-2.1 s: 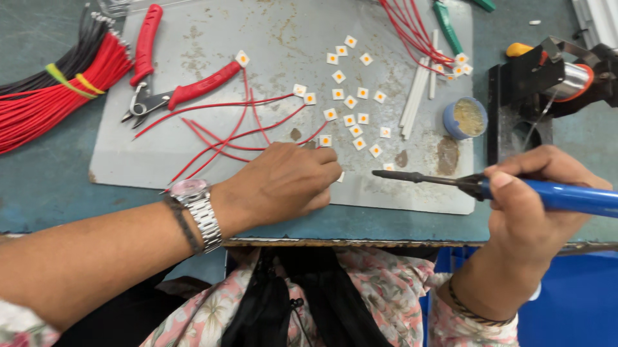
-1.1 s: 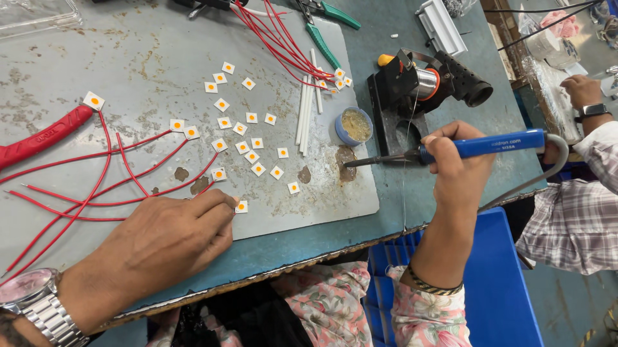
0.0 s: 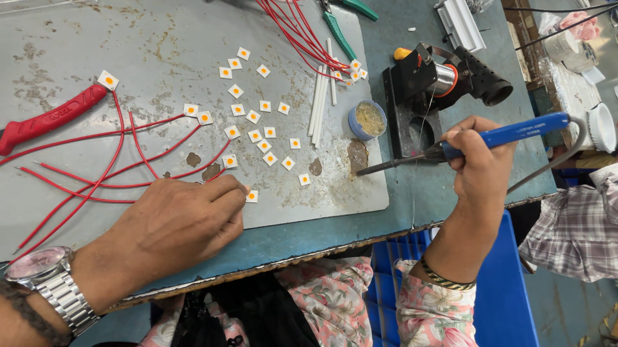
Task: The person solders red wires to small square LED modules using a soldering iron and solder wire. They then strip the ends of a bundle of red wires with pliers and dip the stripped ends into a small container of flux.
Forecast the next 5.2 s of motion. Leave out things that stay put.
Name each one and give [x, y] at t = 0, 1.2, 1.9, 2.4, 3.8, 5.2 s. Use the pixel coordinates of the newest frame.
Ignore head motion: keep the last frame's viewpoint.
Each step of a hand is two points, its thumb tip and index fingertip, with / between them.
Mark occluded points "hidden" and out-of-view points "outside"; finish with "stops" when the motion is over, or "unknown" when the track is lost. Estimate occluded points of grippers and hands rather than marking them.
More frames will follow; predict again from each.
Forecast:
blue soldering iron: [465, 145] [386, 196] [390, 194] [414, 170] [394, 180] [423, 184]
red wires with LED modules attached: [121, 164] [121, 164] [121, 164] [121, 164] [182, 148] hidden
left hand: [239, 216]/[229, 206] [250, 214]/[237, 205] [247, 219]/[236, 205] [248, 212]/[237, 206] [128, 169]/[119, 171] [217, 63]/[199, 45]
right hand: [461, 134]/[453, 139] [359, 189]/[362, 182] [367, 184]/[370, 180] [440, 174]/[427, 169] [417, 196]/[403, 184] [460, 259]/[432, 256]

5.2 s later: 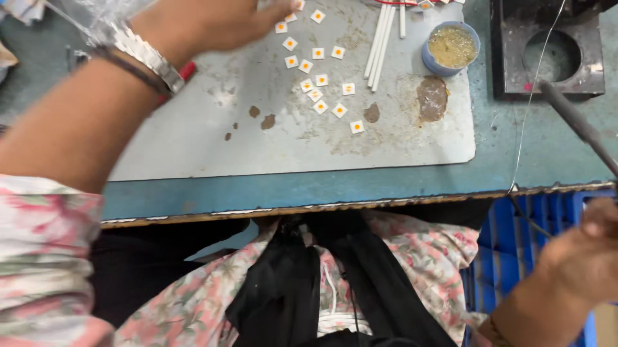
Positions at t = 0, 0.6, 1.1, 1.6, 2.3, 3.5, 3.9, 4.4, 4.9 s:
blue soldering iron: [591, 137] outside hidden hidden hidden hidden hidden hidden hidden
banded bundle of red and black wires: [57, 127] [57, 127] [57, 127] [62, 111] [89, 67] [251, 240] [262, 239] [245, 241] [247, 246]
loose white square LED modules: [317, 72] [334, 90] [322, 80] stops
left hand: [295, 22]/[283, 9] [322, 128]/[328, 68] [110, 103]/[82, 66] [131, 110]/[103, 105] [151, 50]/[104, 29] [262, 226]/[278, 193] [268, 232]/[278, 205] [274, 226]/[256, 209] [270, 224]/[251, 204]
right hand: outside/[596, 241] outside outside unknown

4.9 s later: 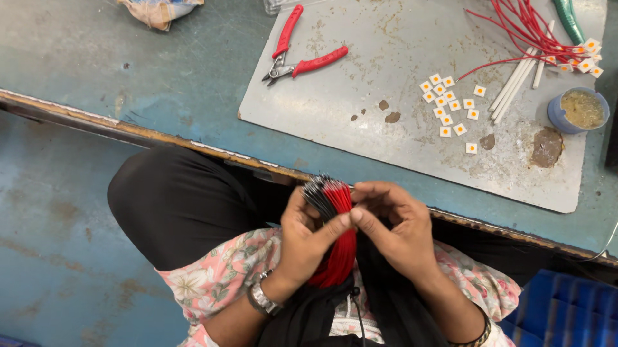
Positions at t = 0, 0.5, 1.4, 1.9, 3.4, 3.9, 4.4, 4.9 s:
banded bundle of red and black wires: [336, 222] [214, 154] [303, 220] [304, 221] [323, 237] [325, 235] [323, 236] [318, 235]
left hand: [345, 213]/[331, 190] [159, 139]/[182, 125] [282, 225]/[321, 188] [282, 206]/[323, 191] [342, 251]/[336, 224] [343, 243]/[336, 217] [341, 241]/[336, 217] [334, 238]/[333, 220]
right hand: [357, 213]/[360, 187] [374, 208]/[376, 186] [337, 225]/[335, 215] [317, 228]/[319, 209] [336, 241]/[337, 236] [338, 237]/[337, 231] [340, 233]/[334, 230] [338, 234]/[337, 235]

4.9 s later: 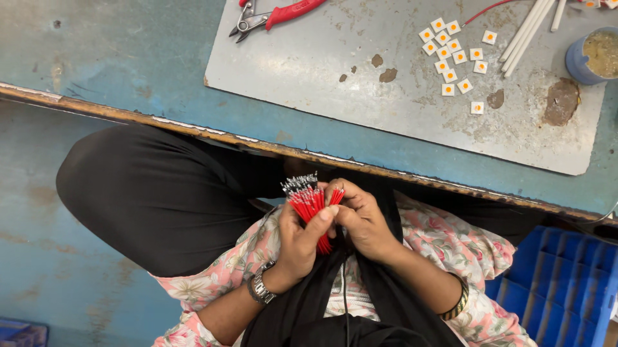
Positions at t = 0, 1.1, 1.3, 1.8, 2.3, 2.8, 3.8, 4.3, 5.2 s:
banded bundle of red and black wires: [309, 207] [297, 200] [301, 204] [143, 67] [146, 14] stops
small bunch of red wires: [336, 198] [334, 200] [383, 189] [504, 164] [367, 190] [370, 173] [367, 179] stops
left hand: [326, 210]/[324, 190] [308, 182]/[310, 179] [329, 196]/[325, 192] [214, 77]/[185, 51] [355, 181]/[379, 194] [364, 187]/[372, 180] [356, 189]/[370, 184] [354, 191]/[372, 198] [359, 192]/[371, 196]
right hand: [330, 205]/[329, 207] [334, 201]/[330, 193] [424, 179]/[423, 168] [606, 140]/[596, 133] [387, 176]/[378, 173] [370, 176]/[382, 129] [367, 190]/[371, 149] [371, 183]/[381, 137] [372, 185]/[378, 149]

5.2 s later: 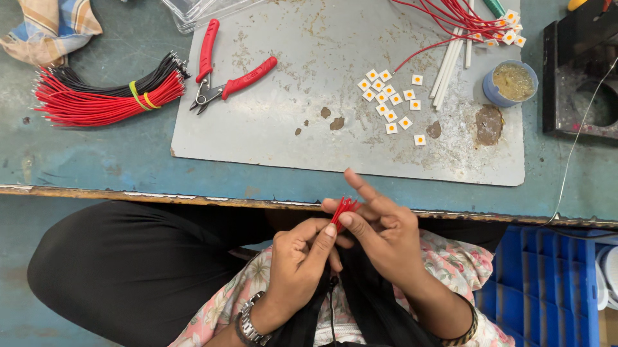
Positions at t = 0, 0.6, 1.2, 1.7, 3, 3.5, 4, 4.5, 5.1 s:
red-handled cutting pliers: [219, 75] [219, 75] [219, 75] [219, 75] [219, 75] [262, 82] [384, 253] [367, 253] [367, 253]
small bunch of red wires: [341, 214] [338, 215] [336, 216] [336, 216] [299, 212] [305, 221] [318, 228] [319, 234] [321, 237]
left hand: [332, 227]/[345, 229] [335, 228]/[345, 227] [335, 230]/[346, 224] [328, 227]/[345, 226] [307, 216]/[312, 215] [313, 222]/[318, 217] [331, 228]/[335, 225] [332, 233]/[336, 225] [333, 236]/[335, 222]
right hand: [344, 218]/[344, 183] [340, 217]/[333, 199] [337, 219]/[332, 189] [340, 222]/[328, 214] [240, 107]/[207, 39] [281, 115]/[261, 71] [387, 287]/[361, 241] [374, 288]/[345, 253] [370, 284]/[347, 255]

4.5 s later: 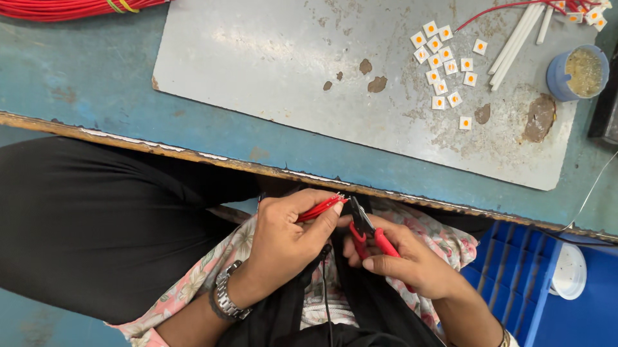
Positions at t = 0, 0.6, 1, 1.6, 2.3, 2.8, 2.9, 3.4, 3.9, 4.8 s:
left hand: [336, 209]/[341, 199] [336, 212]/[340, 196] [335, 212]/[339, 196] [336, 211]/[340, 198] [327, 203]/[331, 201] [327, 202]/[332, 203] [326, 202]/[331, 204] [326, 203]/[327, 208] [328, 205]/[329, 208] [314, 196]/[318, 205]
right hand: [368, 269]/[340, 227] [363, 263]/[341, 229] [363, 261]/[341, 226] [358, 255]/[342, 230] [373, 262]/[348, 228] [372, 265]/[346, 229] [371, 265]/[345, 230] [370, 264]/[343, 230] [367, 265]/[341, 232] [361, 265]/[337, 232]

